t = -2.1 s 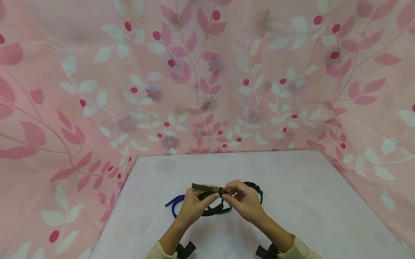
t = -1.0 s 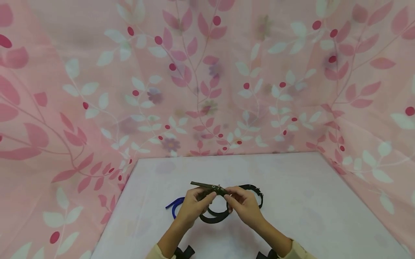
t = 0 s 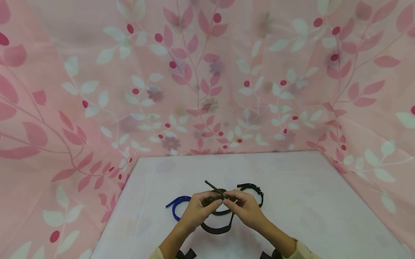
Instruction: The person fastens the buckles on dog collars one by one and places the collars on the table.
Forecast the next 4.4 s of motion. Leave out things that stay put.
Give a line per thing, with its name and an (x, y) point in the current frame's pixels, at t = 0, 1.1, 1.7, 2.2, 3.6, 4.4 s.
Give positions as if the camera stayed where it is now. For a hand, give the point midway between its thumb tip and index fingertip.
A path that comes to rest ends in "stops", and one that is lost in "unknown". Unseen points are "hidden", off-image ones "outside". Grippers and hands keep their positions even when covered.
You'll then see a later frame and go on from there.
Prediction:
dark olive green dog collar: (217, 213) (221, 212) (220, 211) (219, 210) (214, 205) (212, 207)
left hand: (222, 201) (223, 207) (223, 204) (223, 204) (213, 197) (214, 200)
right hand: (223, 200) (226, 196) (227, 192) (228, 191) stops

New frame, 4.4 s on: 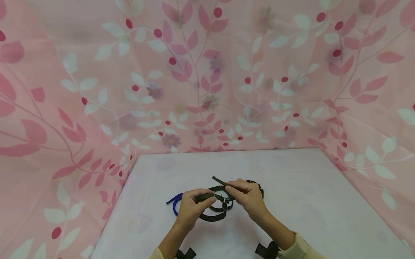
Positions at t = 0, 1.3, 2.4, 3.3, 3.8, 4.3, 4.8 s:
left hand: (214, 198) (211, 197) (214, 200) (215, 198) (208, 192) (210, 192) (212, 188)
right hand: (225, 188) (223, 198) (225, 196) (220, 198) (224, 191) stops

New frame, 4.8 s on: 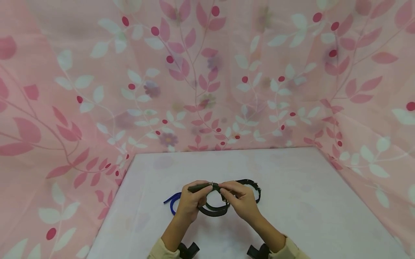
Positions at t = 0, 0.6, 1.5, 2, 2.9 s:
dark olive green dog collar: (213, 200) (220, 199) (226, 193) (254, 187) (274, 187)
left hand: (209, 187) (217, 187) (217, 193) (245, 187) (265, 189)
right hand: (219, 190) (228, 193) (233, 195) (259, 191) (279, 191)

